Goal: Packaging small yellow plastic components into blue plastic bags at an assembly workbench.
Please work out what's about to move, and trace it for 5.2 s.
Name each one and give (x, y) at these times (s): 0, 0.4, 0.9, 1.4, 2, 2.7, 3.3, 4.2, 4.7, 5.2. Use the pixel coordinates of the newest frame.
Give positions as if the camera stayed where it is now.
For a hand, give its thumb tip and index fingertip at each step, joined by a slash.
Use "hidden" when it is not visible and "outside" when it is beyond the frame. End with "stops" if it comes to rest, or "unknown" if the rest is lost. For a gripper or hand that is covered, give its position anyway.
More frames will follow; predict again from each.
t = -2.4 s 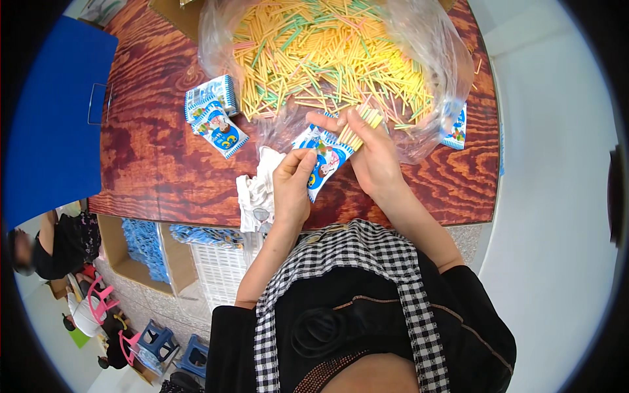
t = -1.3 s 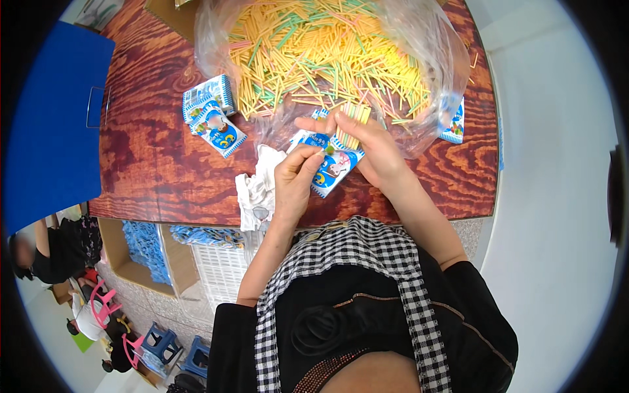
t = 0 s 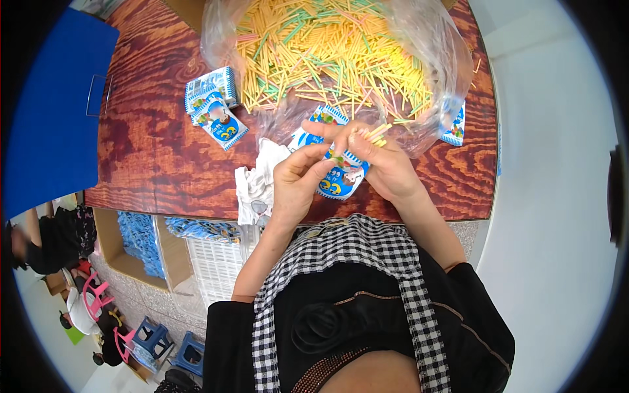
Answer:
small blue printed bag: (342, 175) (341, 170) (341, 165) (340, 155) (336, 148) (328, 160) (324, 159) (215, 103) (212, 123) (212, 123)
bunch of yellow sticks: (369, 139) (359, 133) (350, 141) (353, 139) hidden hidden hidden hidden hidden hidden
left hand: (330, 164)/(331, 148) (330, 159)/(331, 146) (325, 152)/(323, 139) (322, 152)/(320, 140) (316, 147)/(318, 141) (312, 148)/(317, 142) (311, 153)/(315, 145) (192, 104)/(190, 108) (312, 143)/(304, 122) (306, 149)/(298, 149)
right hand: (360, 134)/(340, 152) (360, 123)/(334, 132) (381, 106)/(328, 102) (359, 129)/(319, 119) (401, 119)/(401, 116) (342, 146)/(345, 133) (343, 155)/(344, 148) (349, 136)/(352, 120) (337, 130)/(348, 122) (333, 135)/(340, 125)

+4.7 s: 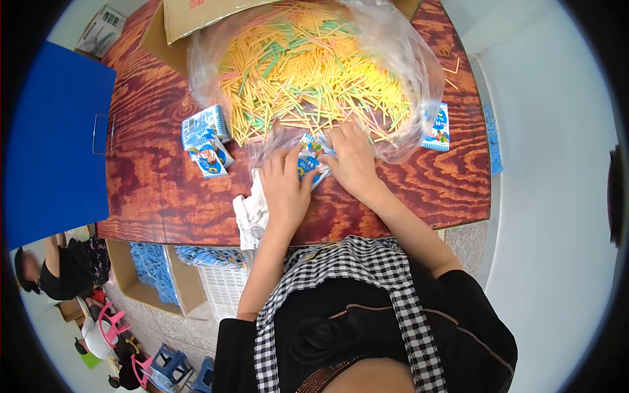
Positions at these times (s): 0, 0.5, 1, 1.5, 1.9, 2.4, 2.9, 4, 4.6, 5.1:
small blue printed bag: (313, 161) (305, 159) (304, 155) (302, 151) (397, 178) (389, 168) (385, 177) (350, 163) (293, 124) (295, 95)
bunch of yellow sticks: hidden hidden hidden hidden hidden hidden hidden hidden (367, 64) (367, 82)
left hand: (301, 167)/(291, 149) (297, 174)/(289, 174) (297, 175)/(295, 177) (292, 163)/(291, 162) (387, 175)/(387, 173) (378, 173)/(381, 169) (372, 182)/(377, 178) (337, 171)/(338, 167) (289, 142)/(292, 138) (294, 119)/(298, 118)
right hand: (325, 153)/(334, 144) (320, 158)/(325, 148) (319, 155)/(327, 159) (404, 96)/(393, 84) (410, 79)/(403, 57) (403, 62)/(393, 63) (415, 70)/(411, 63) (377, 110)/(375, 98) (359, 76)/(361, 79) (361, 77)/(347, 79)

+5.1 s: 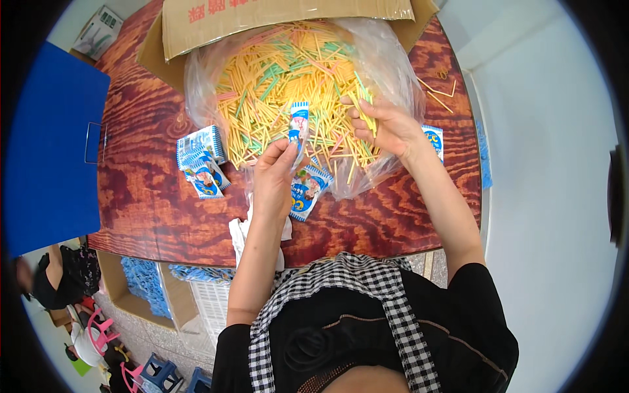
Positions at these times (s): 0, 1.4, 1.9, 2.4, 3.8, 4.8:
small blue printed bag: (297, 129) (314, 136) (311, 143) (310, 151) (261, 173) (280, 193)
bunch of yellow sticks: (365, 108) (346, 139) (377, 118) (347, 152) (333, 169) (332, 175)
left hand: (291, 146)/(295, 144) (305, 138)/(317, 120) (310, 149)/(324, 146) (304, 154)/(321, 146) (253, 186)/(258, 182) (272, 198)/(274, 191)
right hand: (359, 104)/(345, 105) (335, 136)/(328, 130) (363, 117)/(358, 111) (336, 148)/(329, 138) (317, 171)/(307, 164) (315, 176)/(305, 170)

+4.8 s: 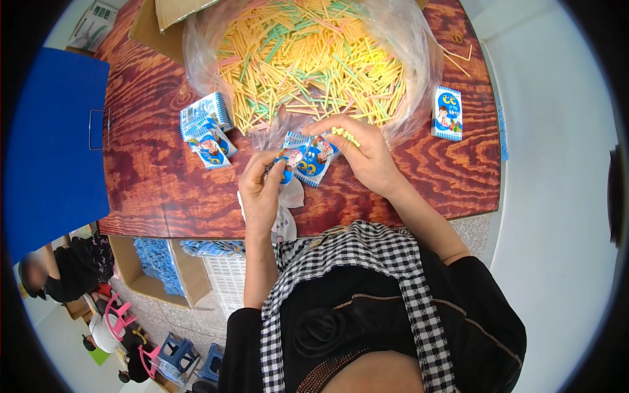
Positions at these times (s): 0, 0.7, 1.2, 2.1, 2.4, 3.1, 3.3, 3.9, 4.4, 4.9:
small blue printed bag: (290, 158) (319, 156) (323, 161) (295, 164) (287, 164) (218, 159) (207, 148) (215, 167) stops
bunch of yellow sticks: (345, 136) (340, 115) (331, 127) (295, 150) (290, 159) hidden hidden hidden hidden hidden
left hand: (282, 164)/(284, 156) (310, 162)/(311, 154) (313, 166)/(311, 151) (295, 172)/(298, 157) (293, 170)/(292, 150) (200, 154)/(203, 151) (194, 144)/(188, 141) (305, 156)/(291, 147) (302, 154)/(290, 149) (304, 155)/(301, 153)
right hand: (327, 137)/(315, 131) (346, 98)/(330, 106) (325, 122)/(307, 123) (302, 153)/(300, 140) (310, 152)/(306, 147) (295, 175)/(291, 171) (308, 165)/(306, 160) (332, 148)/(333, 125) (320, 148)/(320, 127) (317, 145)/(327, 138)

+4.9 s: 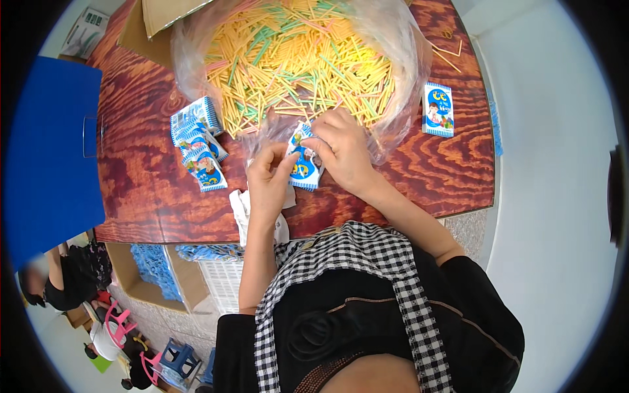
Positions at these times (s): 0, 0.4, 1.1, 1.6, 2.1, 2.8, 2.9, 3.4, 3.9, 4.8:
small blue printed bag: (304, 155) (305, 158) (313, 161) (309, 146) (306, 115) (372, 144) (363, 141) (314, 133) (314, 137) (260, 150)
bunch of yellow sticks: hidden hidden hidden (367, 81) (361, 84) (355, 100) (354, 103) (348, 116) (347, 123) (334, 134)
left hand: (294, 156)/(291, 154) (291, 157)/(291, 154) (303, 158)/(303, 155) (304, 145)/(308, 141) (304, 115)/(323, 104) (342, 130)/(343, 122) (339, 133)/(340, 126) (301, 135)/(321, 136) (298, 145)/(317, 136) (256, 160)/(259, 158)
right hand: (307, 146)/(316, 138) (378, 105)/(387, 105) (362, 105)/(375, 102) (360, 82)/(358, 85) (347, 84)/(345, 81) (333, 126)/(323, 116) (337, 122)/(324, 115) (335, 115)/(332, 115) (333, 124)/(326, 125) (316, 136)/(311, 137)

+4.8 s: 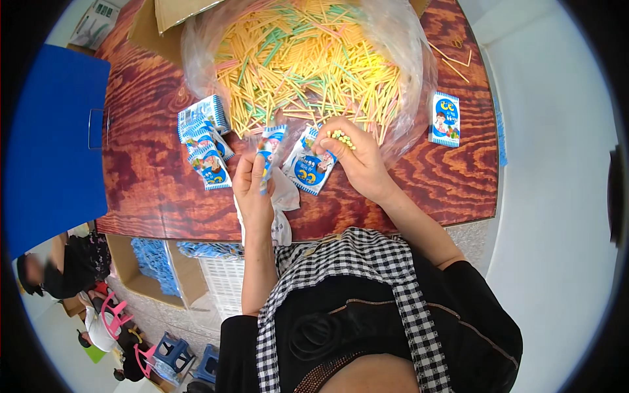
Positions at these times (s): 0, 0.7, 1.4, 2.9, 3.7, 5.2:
small blue printed bag: (268, 152) (302, 167) (319, 170) (299, 169) (226, 189) (202, 165)
bunch of yellow sticks: (342, 140) (360, 121) (339, 136) hidden hidden hidden
left hand: (262, 161)/(265, 159) (284, 168)/(284, 161) (303, 167)/(302, 161) (295, 175)/(292, 164) (221, 184)/(222, 177) (297, 159)/(293, 153)
right hand: (323, 141)/(319, 141) (335, 124)/(328, 128) (328, 132)/(312, 137) (307, 160)/(307, 154) (283, 179)/(268, 170) (318, 153)/(313, 146)

